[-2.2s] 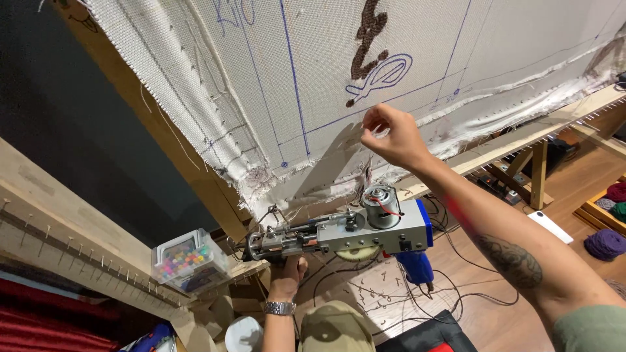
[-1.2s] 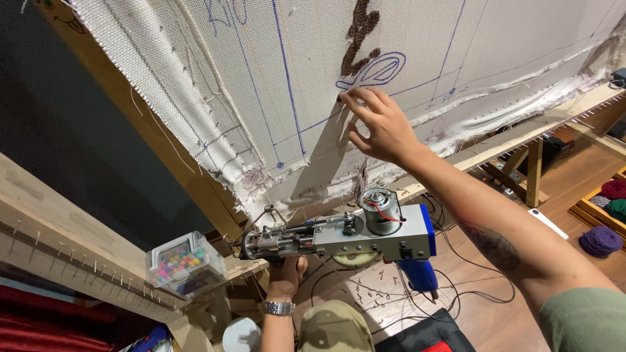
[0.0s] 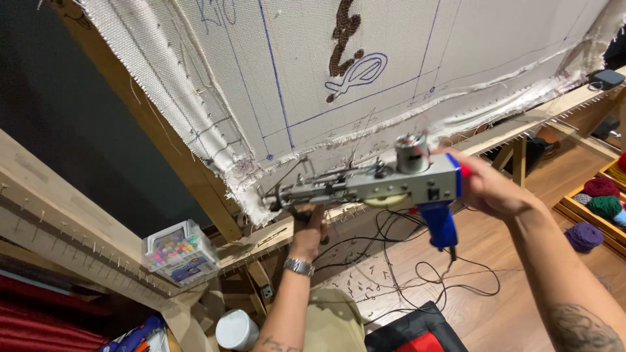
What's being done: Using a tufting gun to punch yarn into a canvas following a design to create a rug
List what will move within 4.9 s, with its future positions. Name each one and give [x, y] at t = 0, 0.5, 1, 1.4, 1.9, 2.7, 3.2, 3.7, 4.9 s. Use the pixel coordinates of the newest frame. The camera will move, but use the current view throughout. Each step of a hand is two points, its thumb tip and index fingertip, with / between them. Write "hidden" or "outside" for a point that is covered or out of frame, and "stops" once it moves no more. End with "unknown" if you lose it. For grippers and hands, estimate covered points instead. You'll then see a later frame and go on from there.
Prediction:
silver and blue tufting gun: [383, 186] [436, 168] [451, 165] [466, 162] [467, 148] [451, 138] [416, 144] [403, 145] [464, 150]
brown yarn strand: hidden [373, 225] [368, 216] [377, 215] [385, 198] [378, 187] [365, 180] [358, 172] [390, 184]
left hand: [325, 219]/[324, 213] [351, 179]/[364, 185] [375, 179]/[382, 182] [386, 181]/[390, 183] [393, 154]/[392, 159] [382, 142]/[384, 152] [362, 136]/[366, 137] [354, 134]/[356, 136] [390, 143]/[399, 145]
right hand: [474, 182]/[416, 165] [462, 209]/[454, 202] [464, 203]/[465, 211] [476, 204]/[483, 211] [473, 193]/[466, 186] [456, 180]/[452, 177] [414, 187]/[413, 179] [394, 178]/[403, 200] [461, 204]/[451, 187]

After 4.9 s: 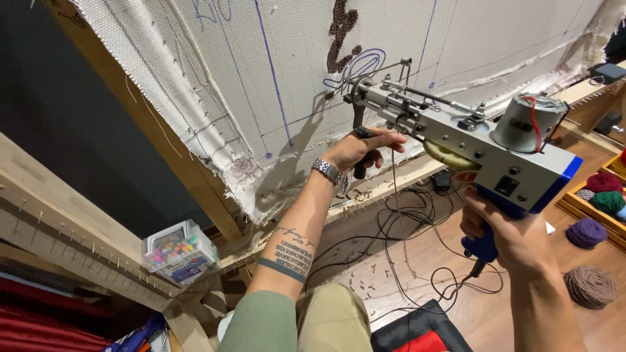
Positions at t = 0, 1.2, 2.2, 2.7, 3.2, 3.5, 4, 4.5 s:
silver and blue tufting gun: [469, 143] [459, 150] [466, 149] [480, 150] stops
brown yarn strand: [395, 178] [385, 185] [405, 161] stops
left hand: [393, 138]/[403, 140] [390, 155]/[396, 158] [366, 129]/[377, 131] [348, 117]/[355, 120] [332, 91]/[329, 87] [325, 87]/[325, 84] [326, 86]/[325, 84] [333, 99]/[329, 93]
right hand: [468, 197]/[457, 181] [463, 197]/[450, 182] [473, 202]/[471, 198] [487, 204]/[482, 193] [488, 204]/[489, 196] [489, 206]/[483, 199] stops

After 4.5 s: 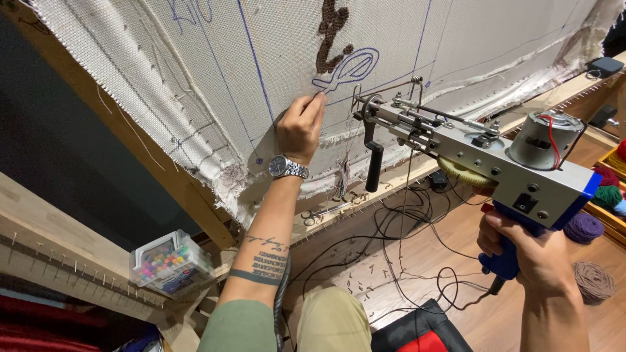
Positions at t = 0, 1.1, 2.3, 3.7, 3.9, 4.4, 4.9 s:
silver and blue tufting gun: [481, 158] [453, 153] [411, 143] [461, 150] [470, 154] [487, 151] [475, 159]
brown yarn strand: [407, 178] [387, 191] [369, 174] [386, 184] [396, 190] [412, 191] [412, 191]
left hand: [324, 103]/[320, 97] [382, 154]/[375, 140] [364, 138]/[359, 132] [391, 157]/[402, 146] [395, 157]/[402, 153] [315, 101]/[332, 100] [350, 156]/[358, 137]
right hand: [491, 219]/[487, 215] [462, 212]/[461, 203] [406, 180]/[410, 204] [466, 209]/[467, 203] [476, 214]/[467, 194] [492, 216]/[483, 204] [484, 222]/[476, 201]

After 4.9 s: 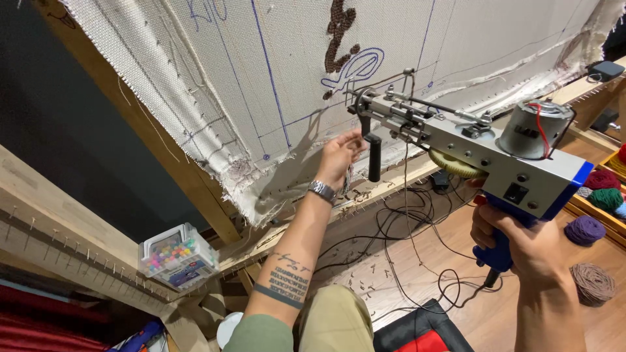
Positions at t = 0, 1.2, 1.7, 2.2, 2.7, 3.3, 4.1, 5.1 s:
silver and blue tufting gun: [473, 151] [454, 145] [434, 138] [412, 134] [409, 129] [429, 137] [469, 139] [445, 142]
brown yarn strand: [406, 178] [383, 188] [380, 181] [367, 164] [372, 151] [379, 134] [406, 174] [390, 176]
left hand: [353, 152]/[361, 134] [393, 163]/[392, 162] [385, 150]/[385, 147] [369, 137]/[367, 132] [365, 129]/[367, 125] [373, 140]/[381, 135] [401, 142]/[406, 140] [390, 156]/[394, 153]
right hand: [482, 210]/[475, 191] [464, 198]/[458, 183] [440, 185]/[429, 166] [408, 177]/[414, 193] [407, 168]/[404, 169] [433, 181]/[426, 170] [472, 195]/[468, 184] [452, 190]/[440, 173]

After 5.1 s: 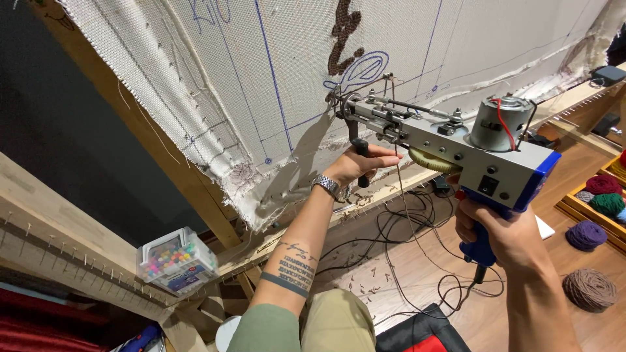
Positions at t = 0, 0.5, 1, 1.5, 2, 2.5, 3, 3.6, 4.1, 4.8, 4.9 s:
silver and blue tufting gun: [454, 149] [416, 140] [414, 135] [449, 149] [476, 157] [499, 158] [350, 189] [324, 216] [344, 225] [389, 220] [405, 216]
brown yarn strand: [401, 186] [391, 173] [406, 173] [424, 173] [419, 179] [429, 191] hidden hidden hidden hidden hidden
left hand: [396, 161]/[399, 158] [375, 138]/[372, 144] [370, 132]/[366, 128] [384, 151]/[372, 145] [408, 149]/[419, 161] [411, 160]/[419, 164] [300, 216]/[302, 229] [281, 237]/[280, 255] [293, 240]/[291, 257] [323, 216]/[319, 239] [349, 213]/[348, 228]
right hand: [462, 199]/[449, 181] [420, 186]/[412, 181] [416, 177]/[414, 192] [458, 201]/[452, 191] [488, 214]/[474, 193] [528, 216]/[506, 201] [380, 105]/[379, 109] [353, 110]/[353, 110] [342, 105]/[346, 111] [385, 230]/[372, 218] [394, 269]/[388, 262]

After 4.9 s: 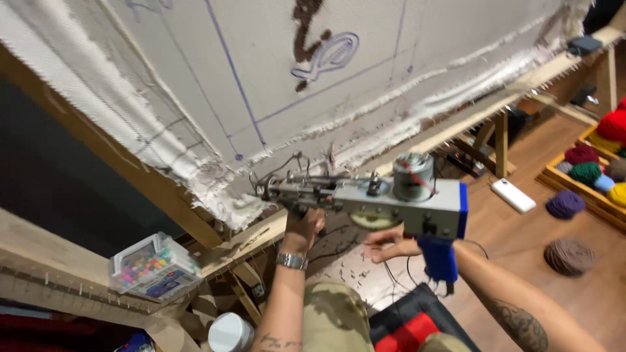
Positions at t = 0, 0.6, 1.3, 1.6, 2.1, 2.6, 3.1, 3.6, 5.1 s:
silver and blue tufting gun: [381, 203] [363, 184] [355, 207] [371, 197] [400, 180] [421, 180] [436, 167] [450, 138] [393, 124]
brown yarn strand: hidden hidden [386, 255] [383, 251] [374, 234] [370, 232] [366, 218] [368, 179] [352, 165]
left hand: [325, 205]/[325, 220] [316, 199]/[316, 202] [302, 215]/[304, 224] [315, 212]/[312, 213] [342, 201]/[345, 208] [359, 199]/[359, 199] [365, 181]/[363, 176] [367, 138]/[370, 134] [339, 120]/[338, 116]
right hand: [372, 258]/[367, 251] [573, 132]/[566, 127] [414, 164]/[412, 164] [430, 210]/[428, 198] [431, 212]/[427, 205] [433, 210]/[440, 211] [451, 209]/[457, 210] [456, 186]/[458, 182] [395, 172]/[397, 188]

